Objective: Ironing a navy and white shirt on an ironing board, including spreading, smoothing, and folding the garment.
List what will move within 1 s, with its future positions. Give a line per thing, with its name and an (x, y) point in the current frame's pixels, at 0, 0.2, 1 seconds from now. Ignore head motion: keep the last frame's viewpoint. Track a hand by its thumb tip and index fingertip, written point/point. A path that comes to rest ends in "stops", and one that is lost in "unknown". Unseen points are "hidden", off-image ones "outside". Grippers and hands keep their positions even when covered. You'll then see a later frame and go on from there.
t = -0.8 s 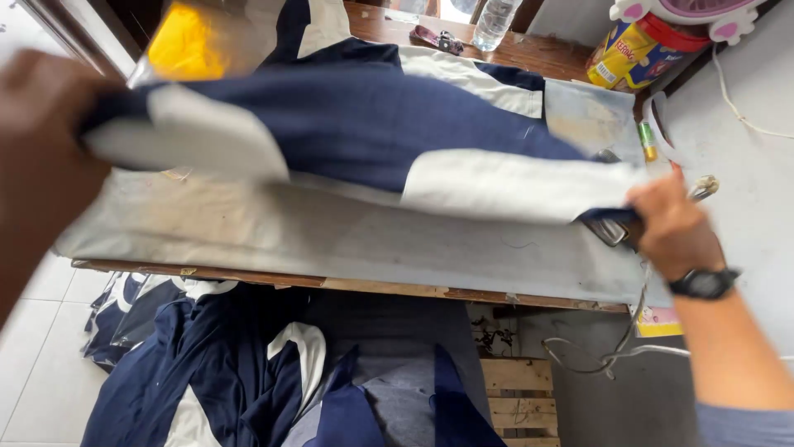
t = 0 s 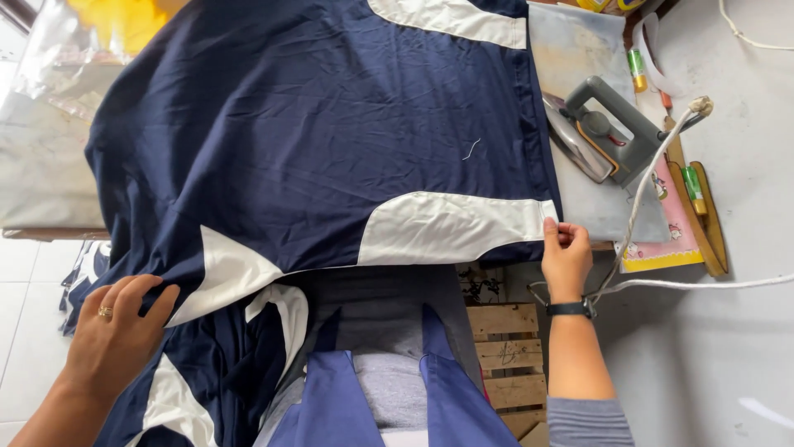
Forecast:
left hand: (147, 299)/(172, 290) (134, 316)/(161, 312) (217, 324)/(220, 290)
right hand: (549, 220)/(557, 231) (595, 207)/(595, 217) (586, 227)/(591, 233)

